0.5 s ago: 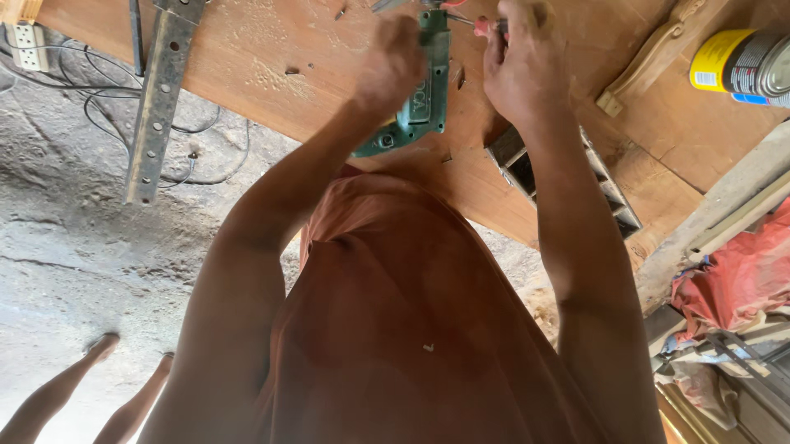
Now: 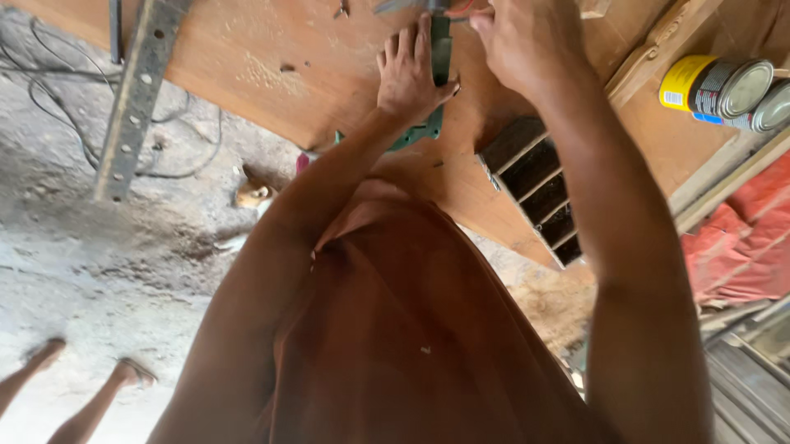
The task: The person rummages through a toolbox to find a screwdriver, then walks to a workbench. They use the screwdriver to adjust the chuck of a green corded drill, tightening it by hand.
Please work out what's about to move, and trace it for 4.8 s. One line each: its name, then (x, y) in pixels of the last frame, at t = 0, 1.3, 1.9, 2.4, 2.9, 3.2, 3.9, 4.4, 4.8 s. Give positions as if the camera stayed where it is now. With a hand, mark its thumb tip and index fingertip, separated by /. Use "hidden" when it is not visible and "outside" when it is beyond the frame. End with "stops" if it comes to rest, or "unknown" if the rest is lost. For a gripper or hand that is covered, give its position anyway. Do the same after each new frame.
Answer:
red-handled screwdriver: hidden hidden (487, 28) (487, 24) (496, 22) (492, 35) (489, 28) (507, 24) (494, 25)
left hand: (458, 84)/(425, 12) (462, 35)/(469, 13) (477, 29)/(482, 11) (484, 25)/(483, 18) (477, 29)/(486, 14) (481, 33)/(475, 25) (469, 47)/(473, 14) (454, 30)/(467, 25) (464, 20)/(459, 19)

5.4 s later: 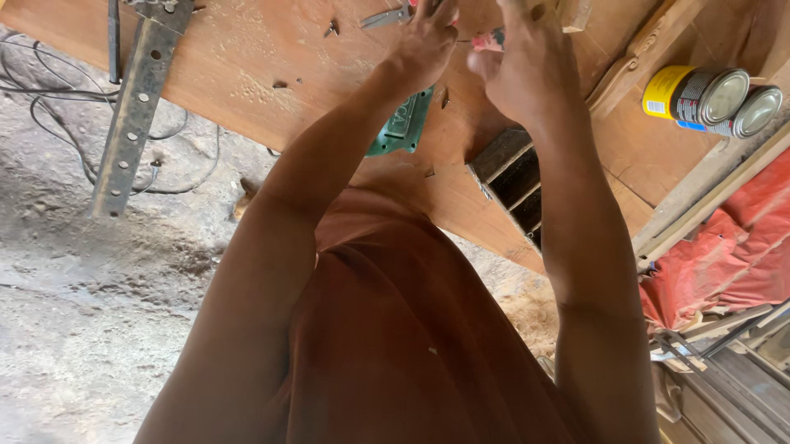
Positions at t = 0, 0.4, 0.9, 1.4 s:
red-handled screwdriver: (484, 41) (478, 45) (505, 73) (508, 119)
green corded drill: (406, 116) (404, 119) (397, 113) (390, 106)
left hand: (446, 42)/(450, 37) (444, 39)/(444, 28) (444, 34)/(443, 22) (433, 27)/(441, 19)
right hand: (494, 40)/outside (482, 45)/(492, 30) (521, 78)/(516, 73) (519, 117)/(518, 112)

